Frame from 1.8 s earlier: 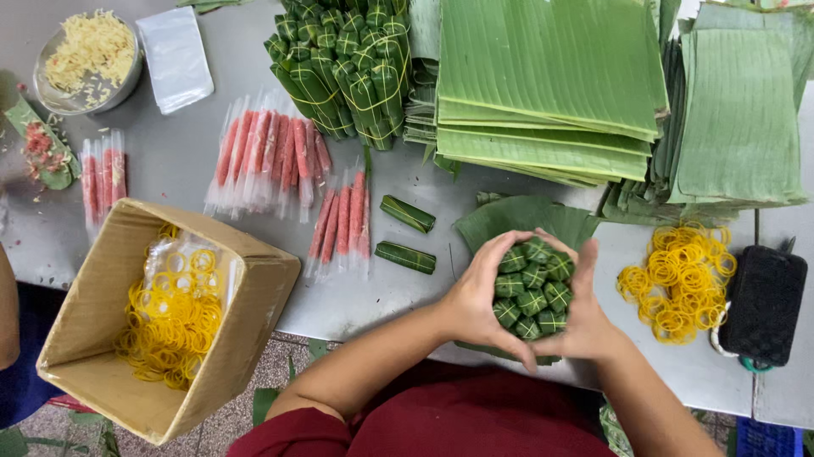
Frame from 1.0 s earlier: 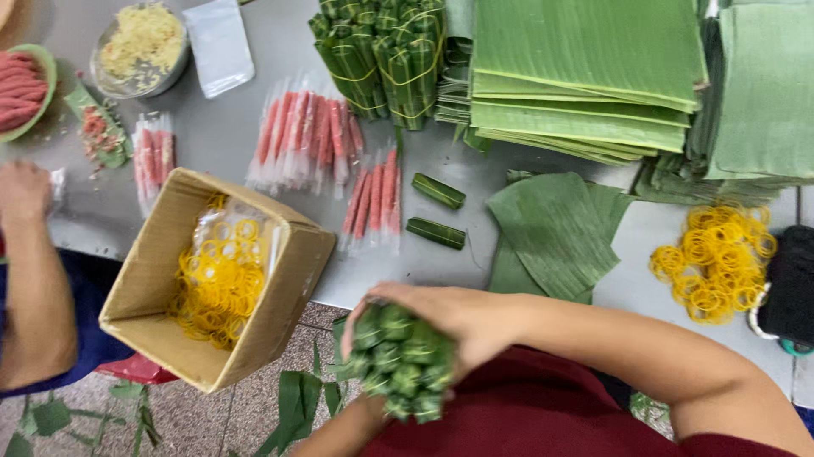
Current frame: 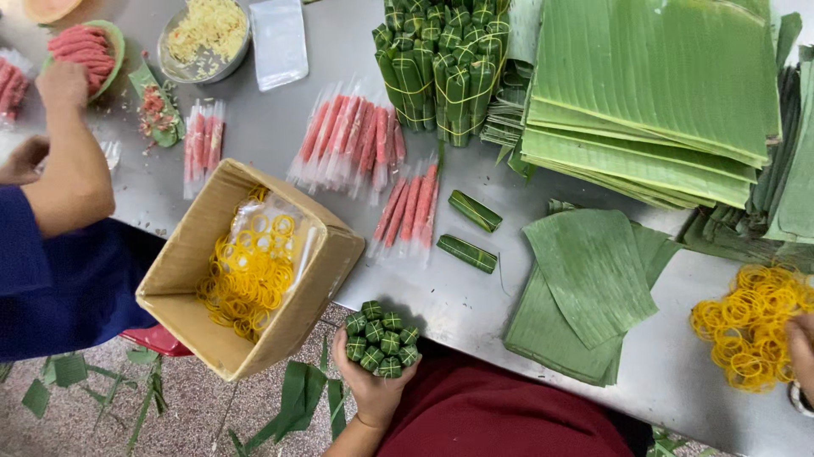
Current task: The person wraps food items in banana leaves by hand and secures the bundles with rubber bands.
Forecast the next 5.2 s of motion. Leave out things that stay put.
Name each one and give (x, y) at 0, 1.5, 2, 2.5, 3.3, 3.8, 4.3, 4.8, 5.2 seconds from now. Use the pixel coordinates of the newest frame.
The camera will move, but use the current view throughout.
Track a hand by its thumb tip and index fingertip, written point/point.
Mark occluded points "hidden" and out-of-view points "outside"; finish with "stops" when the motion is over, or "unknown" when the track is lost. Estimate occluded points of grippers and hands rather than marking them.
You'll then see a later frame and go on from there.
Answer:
bundle of leaf-wrapped rolls: (380, 340) (383, 333) (372, 349) (384, 318) (415, 314) (443, 291) (415, 203) outside (384, 1)
left hand: (415, 356)/(345, 334) (417, 350)/(342, 330) (413, 338)/(342, 311) (417, 331)/(343, 310) (445, 341)/(371, 293) (453, 326)/(402, 269) (442, 232)/(370, 194) (412, 14)/outside (426, 74)/(357, 30)
right hand: (770, 332)/(784, 331) (716, 304)/(720, 293) (333, 328)/(326, 320) (419, 352)/(418, 349) (461, 302)/(441, 287) (487, 294)/(461, 251) (512, 329)/(506, 269) (601, 318)/(586, 299) (658, 148)/(660, 137)

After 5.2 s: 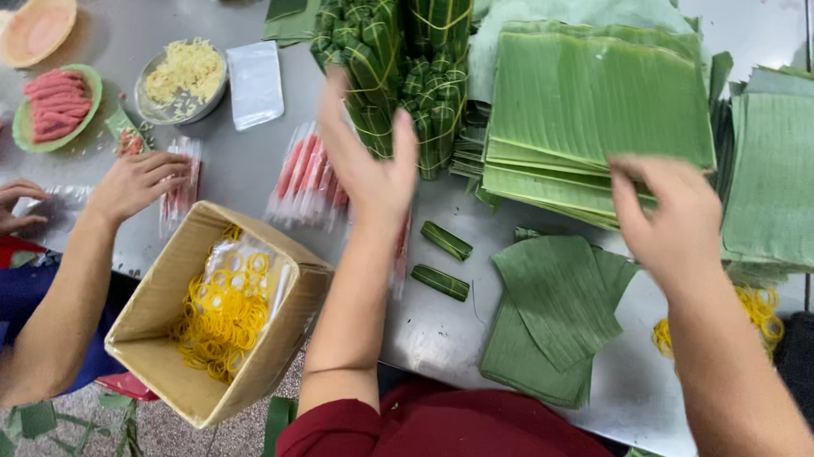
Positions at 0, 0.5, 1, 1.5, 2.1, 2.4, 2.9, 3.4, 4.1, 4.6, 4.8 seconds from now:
small leaf-wrapped roll: (446, 240) (446, 240) (446, 240) (446, 240) (446, 240) (446, 240) (446, 240) (446, 240) (454, 238) (431, 228) (431, 228)
small leaf-wrapped roll: (440, 282) (440, 282) (440, 282) (440, 282) (440, 282) (440, 282) (440, 282) (440, 282) (459, 260) (457, 232) (457, 232)
large light green banana leaf: (598, 96) (579, 69) (603, 67) (624, 155) (745, 102) (649, 126) stops
banana leaf piece wrapper: hidden hidden hidden hidden (180, 294) (542, 279) (556, 365) (651, 327) (561, 302) stops
dark green banana leaf sheet: (557, 298) (557, 298) (557, 298) (557, 298) (557, 298) (557, 298) (557, 298) (560, 281) (576, 265) stops
pink meat stick in plastic: (362, 237) (362, 237) (362, 237) (362, 237) (362, 237) (362, 237) (362, 237) (362, 237) (362, 237) (372, 215) (382, 217)
left hand: (400, 112)/(333, 74) (545, 208)/(558, 192) (554, 219)/(569, 204) (539, 203)/(552, 177) (259, 256)/(266, 250) (521, 318)/(540, 294) (568, 358)/(571, 350) (563, 385)/(587, 336) (459, 274)/(458, 227) (366, 234)/(364, 225) (376, 229)/(366, 226)
right hand: (614, 176)/(615, 166) (627, 119)/(630, 114) (611, 115)/(629, 108) (709, 209)/(718, 181) (744, 130)/(732, 143) (627, 276)/(597, 244) (570, 371)/(582, 337) (685, 328)/(681, 320) (543, 343)/(532, 317) stops

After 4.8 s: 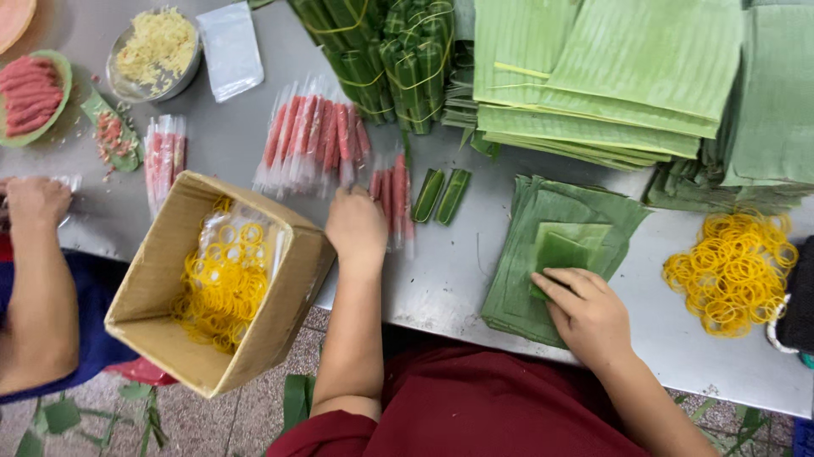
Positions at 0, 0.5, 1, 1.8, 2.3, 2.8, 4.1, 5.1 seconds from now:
banana leaf piece wrapper: (567, 256) (568, 258) (568, 258) (574, 253) (558, 276) (569, 276) (577, 253) (590, 293)
pink meat stick in plastic: (374, 187) (542, 263) (571, 278) hidden hidden hidden hidden hidden
left hand: (370, 201)/(360, 199) (515, 250)/(533, 257) (543, 275)/(536, 270) (564, 262)/(559, 247) (531, 315)/(536, 302) (551, 293)/(560, 273) (574, 264)/(586, 229) (566, 317)/(582, 226)
right hand: (548, 298)/(535, 275) (577, 285)/(569, 288) (585, 288)/(597, 290) (580, 270)/(585, 252) (573, 299)/(573, 272) (565, 304)/(569, 277) (602, 258)/(606, 215) (572, 316)/(584, 257)

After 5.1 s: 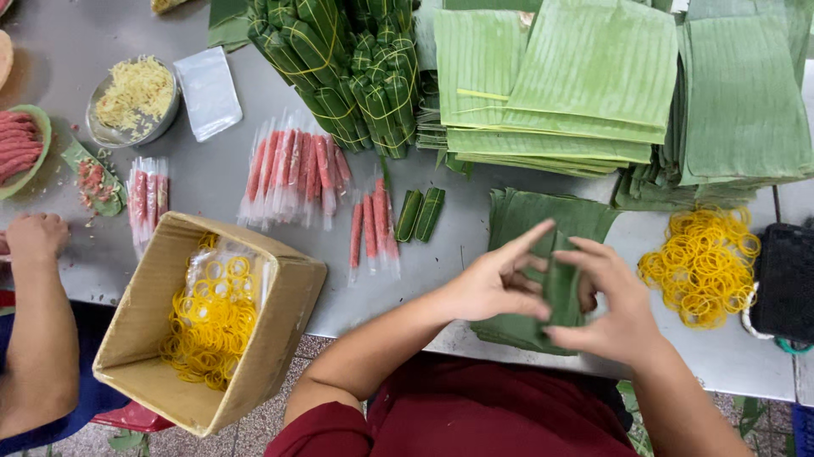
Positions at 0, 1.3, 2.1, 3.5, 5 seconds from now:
banana leaf piece wrapper: (561, 289) (546, 309) (547, 303) (532, 290) (487, 288)
yellow rubber band: hidden hidden hidden (733, 256) (522, 261)
left hand: (541, 315)/(549, 227) (535, 365)/(548, 271) (542, 346)/(549, 260) (531, 333)/(530, 244) (498, 319)/(502, 243)
right hand: (547, 313)/(552, 256) (567, 283)/(563, 264) (656, 263)/(665, 252) (736, 272)/(733, 265) (552, 268)/(537, 277)

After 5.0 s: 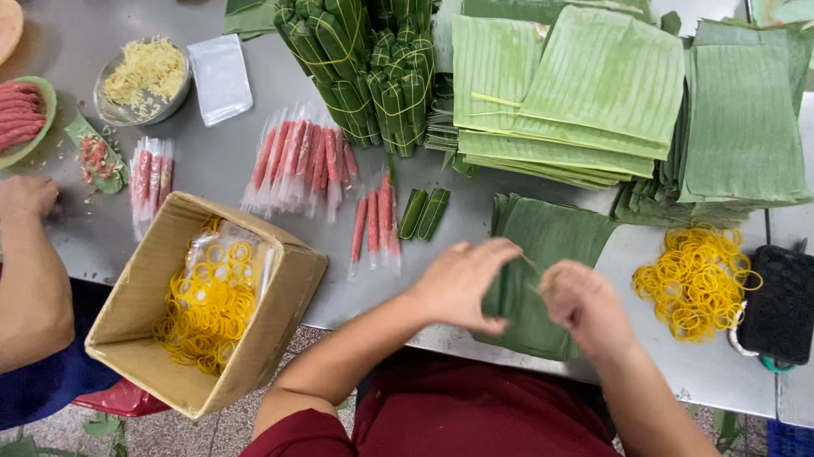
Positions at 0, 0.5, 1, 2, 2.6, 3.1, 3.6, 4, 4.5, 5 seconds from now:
large light green banana leaf: (603, 76) (603, 76) (603, 76) (603, 76) (600, 74) (521, 156) (527, 195) (780, 327) (578, 91) (578, 91)
banana leaf piece wrapper: (499, 289) (498, 255) (525, 275) (424, 220) stops
banana leaf strip: hidden hidden hidden hidden hidden hidden hidden (331, 176) (497, 251) (516, 319)
yellow rubber band: (532, 267) (505, 280) (526, 275) hidden hidden hidden hidden hidden hidden hidden
left hand: (505, 322)/(515, 246) (490, 257)/(494, 217) (541, 320)/(521, 234) (426, 255)/(434, 201) (486, 243)/(496, 211) (458, 180)/(500, 188) (494, 216)/(505, 203) (322, 164)/(338, 143) (470, 293)/(494, 287) (513, 294)/(525, 293)
right hand: (560, 276)/(545, 283) (513, 324)/(513, 316) (551, 291)/(525, 256) (570, 142)/(583, 118) (562, 145)/(575, 108) (541, 242)/(546, 226) (552, 262)/(539, 251) (798, 304)/(786, 325) (511, 239)/(485, 212) (523, 334)/(521, 301)

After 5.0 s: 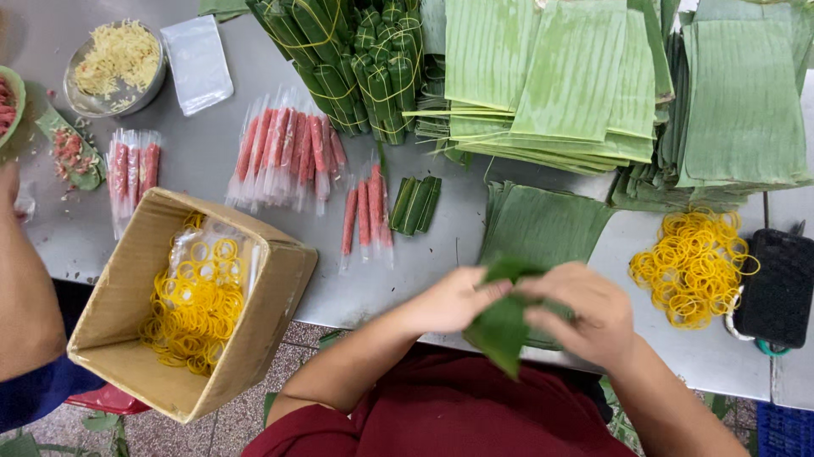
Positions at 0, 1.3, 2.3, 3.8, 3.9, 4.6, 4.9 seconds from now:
pink meat stick in plastic: (348, 222) (353, 198) (545, 272) hidden hidden hidden hidden
banana leaf strip: (511, 315) (543, 253) (550, 256) (537, 252) (533, 264) (537, 272) (536, 274)
left hand: (508, 288)/(520, 286) (352, 217)/(335, 191) (512, 252)/(517, 269) (490, 321)/(512, 295) (487, 326)/(512, 298) (530, 268)/(524, 250) (529, 285)/(529, 267)
right hand: (519, 331)/(516, 298) (513, 295)/(518, 270) (578, 289)/(569, 309) (545, 278)/(547, 253) (541, 288)/(542, 261) (546, 291)/(555, 265) (539, 290)/(542, 268)

